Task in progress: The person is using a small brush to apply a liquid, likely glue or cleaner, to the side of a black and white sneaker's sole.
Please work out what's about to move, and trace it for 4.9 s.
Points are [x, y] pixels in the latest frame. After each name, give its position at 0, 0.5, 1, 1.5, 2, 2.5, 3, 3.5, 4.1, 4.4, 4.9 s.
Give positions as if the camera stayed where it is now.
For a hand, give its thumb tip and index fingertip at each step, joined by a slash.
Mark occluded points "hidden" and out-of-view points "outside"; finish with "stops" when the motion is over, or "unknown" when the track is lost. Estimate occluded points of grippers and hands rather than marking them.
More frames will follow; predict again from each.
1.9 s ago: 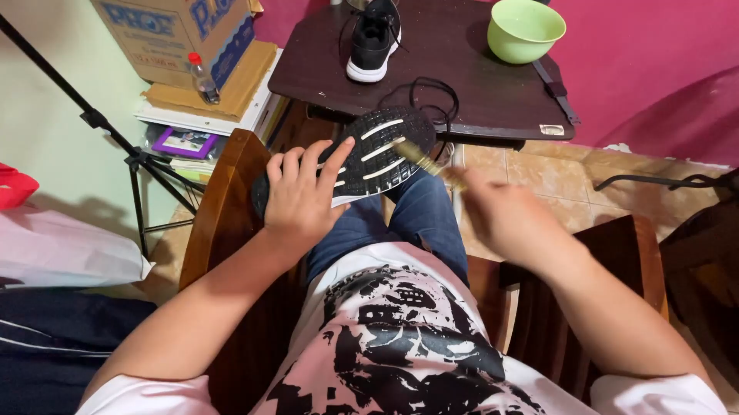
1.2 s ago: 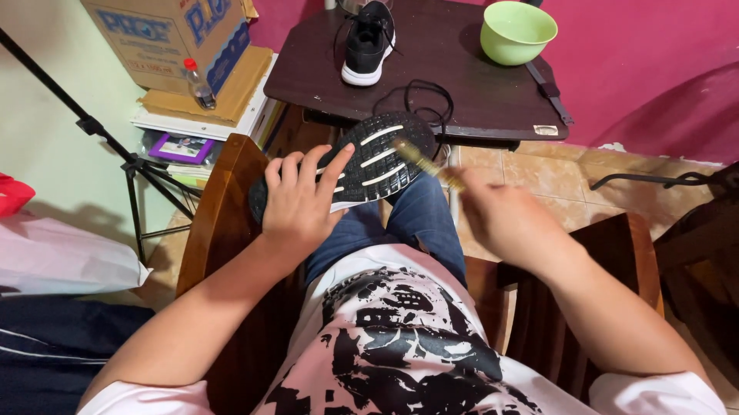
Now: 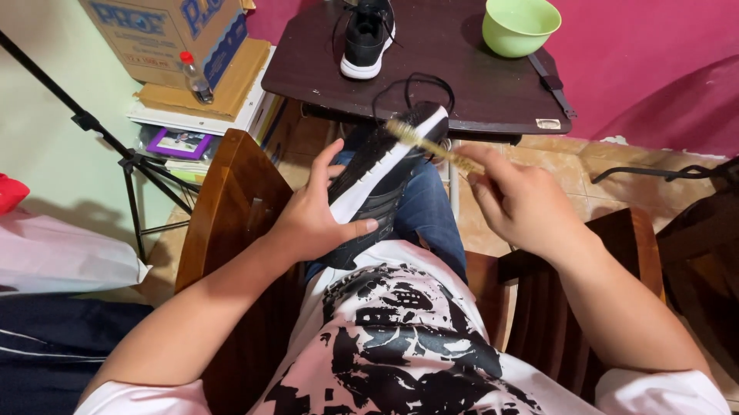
black and white unlaced sneaker: [372, 182] [379, 185] [377, 182] [380, 183] [373, 178] [362, 167] [367, 167] [374, 174] stops
translucent yellow toothbrush: [436, 149] [407, 189] [425, 149] [428, 150] [416, 166] [414, 164] [413, 175] [406, 183] [405, 196] [417, 178] [419, 174]
right hand: [479, 184]/[461, 153] [458, 204]/[428, 188] [464, 178]/[442, 155] [466, 179]/[444, 155] [457, 181]/[435, 162] [457, 187]/[435, 168] [455, 198]/[431, 180] [451, 195]/[424, 181] [449, 196]/[424, 183] [463, 190]/[436, 176] [463, 188]/[437, 171]

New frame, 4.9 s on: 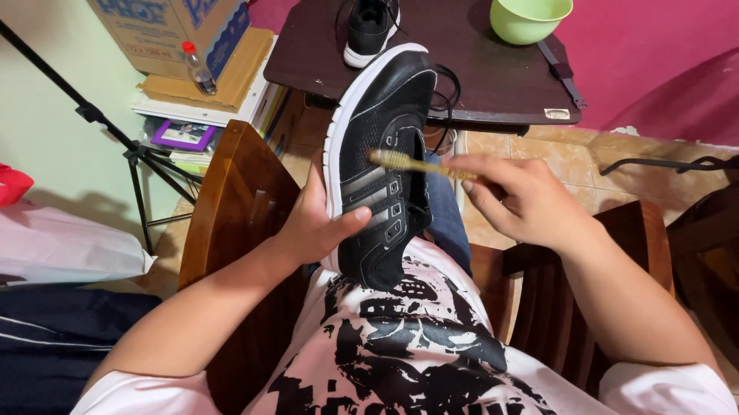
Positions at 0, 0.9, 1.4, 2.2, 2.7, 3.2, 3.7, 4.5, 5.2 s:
black and white unlaced sneaker: [376, 166] [376, 163] [380, 169] [375, 161] [376, 161] [377, 165] [375, 168] [371, 150] [369, 146]
translucent yellow toothbrush: [424, 167] [426, 152] [442, 117] [420, 148] [456, 114] [468, 97] [453, 122] [459, 105] [455, 110]
left hand: [372, 217]/[345, 146] [368, 217]/[340, 149] [381, 216]/[344, 140] [380, 211]/[331, 127] [377, 211]/[328, 124] [376, 224]/[335, 130] [376, 226]/[336, 135] [371, 213]/[320, 122] [369, 206]/[317, 122]
right hand: [469, 181]/[442, 164] [466, 176]/[440, 155] [481, 160]/[467, 130] [457, 175]/[435, 149] [481, 160]/[470, 128] [488, 156]/[480, 122] [476, 162]/[466, 130] [484, 163]/[477, 127] [493, 161]/[479, 129]

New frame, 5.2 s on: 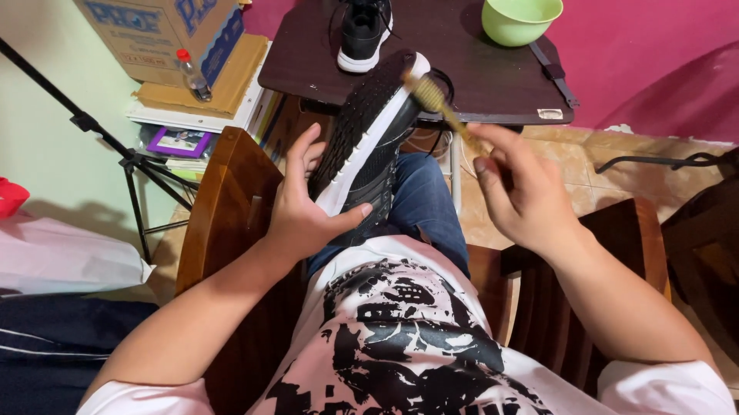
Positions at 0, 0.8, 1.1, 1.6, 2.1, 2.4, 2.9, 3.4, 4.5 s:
black and white unlaced sneaker: [363, 150] [361, 146] [359, 142] [351, 143] [353, 152] [348, 154] stops
translucent yellow toothbrush: [447, 113] [417, 155] [427, 143] [434, 149] [460, 127] [462, 133] [435, 158] [446, 138] [449, 137]
left hand: [364, 209]/[310, 127] [366, 209]/[311, 126] [363, 207]/[307, 125] [356, 201]/[309, 122] [355, 201]/[324, 131] [355, 194]/[334, 135] [350, 195]/[338, 133] stops
right hand: [486, 163]/[471, 131] [459, 182]/[433, 159] [475, 177]/[454, 152] [483, 186]/[457, 160] [506, 167]/[484, 134] [504, 168]/[483, 137] [480, 187]/[459, 163] [483, 174]/[464, 143] [490, 174]/[471, 143]

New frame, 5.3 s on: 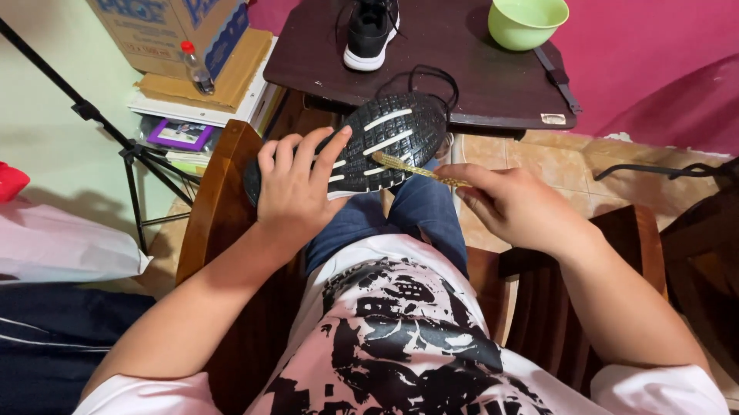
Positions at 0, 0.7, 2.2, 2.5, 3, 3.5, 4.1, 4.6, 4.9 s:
black and white unlaced sneaker: [348, 152] [368, 175] [376, 176] [370, 168] [357, 159] [364, 161] [370, 168] [371, 173] [366, 166]
translucent yellow toothbrush: [423, 172] [431, 137] [425, 143] [424, 144] [431, 129] [411, 164] [411, 163] [410, 166] [425, 136]
left hand: [351, 176]/[346, 129] [372, 212]/[335, 134] [366, 210]/[347, 143] [359, 211]/[343, 145] [363, 206]/[345, 142] [364, 201]/[333, 137] [373, 206]/[336, 134] stops
right hand: [465, 195]/[444, 178] [471, 168]/[450, 142] [465, 170]/[447, 147] [460, 176]/[443, 153] [467, 170]/[450, 143] [448, 179]/[426, 161] [450, 184]/[427, 164] [451, 184]/[432, 162] [465, 174]/[449, 146]

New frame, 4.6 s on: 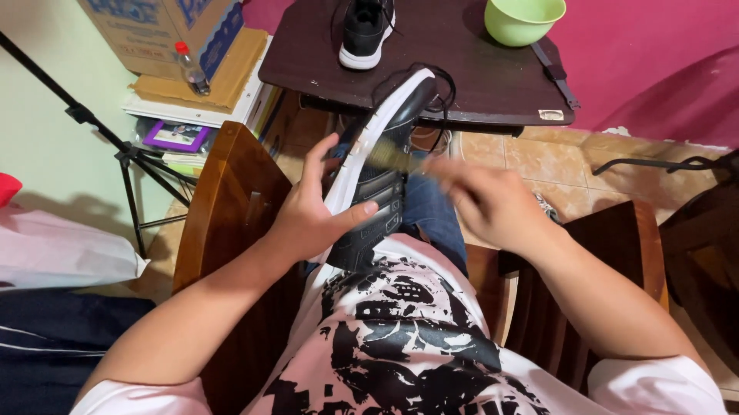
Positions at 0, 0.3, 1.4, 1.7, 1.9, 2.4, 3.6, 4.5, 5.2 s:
black and white unlaced sneaker: [371, 171] [366, 164] [363, 157] [364, 156] [365, 155] [364, 156] [343, 159] [366, 179] [372, 174]
translucent yellow toothbrush: [410, 164] [425, 133] [444, 130] [437, 135] [452, 120] [428, 138] [425, 175] [408, 160] [407, 155]
left hand: [376, 205]/[333, 130] [374, 203]/[330, 133] [369, 207]/[323, 127] [369, 206]/[323, 127] [369, 206]/[323, 127] [369, 205]/[323, 127] [347, 197]/[347, 132] [369, 205]/[332, 134] [371, 195]/[332, 130]
right hand: [452, 181]/[433, 159] [466, 171]/[449, 142] [484, 178]/[464, 145] [478, 180]/[458, 149] [492, 166]/[474, 134] [466, 177]/[446, 148] [462, 197]/[440, 180] [452, 186]/[427, 161] [450, 184]/[429, 159]

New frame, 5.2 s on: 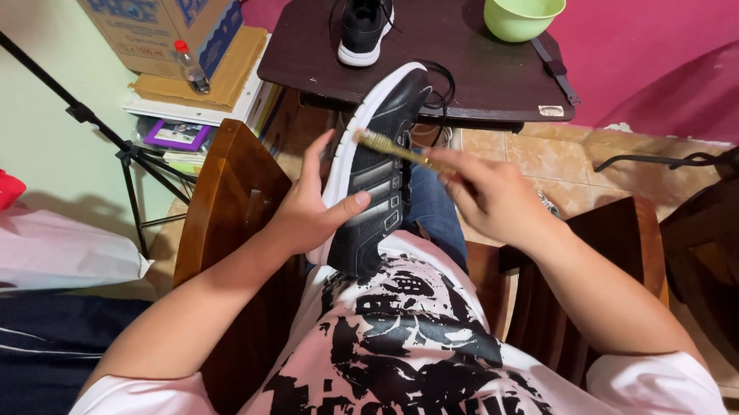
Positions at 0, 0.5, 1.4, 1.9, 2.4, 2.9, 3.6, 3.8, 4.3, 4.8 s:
black and white unlaced sneaker: [369, 173] [377, 173] [369, 165] [367, 162] [368, 162] [363, 156] [366, 156] [371, 164] stops
translucent yellow toothbrush: [404, 153] [422, 159] [421, 184] [424, 161] [423, 163] [420, 175] [421, 168] [423, 152] [426, 141] [421, 144]
left hand: [368, 193]/[329, 130] [367, 202]/[339, 135] [353, 196]/[342, 140] [350, 196]/[341, 139] [351, 197]/[343, 143] [350, 192]/[339, 139] [356, 195]/[336, 138] [358, 199]/[332, 140] [360, 203]/[337, 139] [359, 203]/[338, 141]
right hand: [447, 182]/[426, 157] [465, 173]/[441, 155] [473, 202]/[442, 184] [470, 186]/[450, 165] [469, 185]/[447, 166] [464, 196]/[439, 177] [466, 191]/[443, 171] [468, 176]/[449, 155] [468, 165]/[446, 143] [468, 168]/[446, 148]

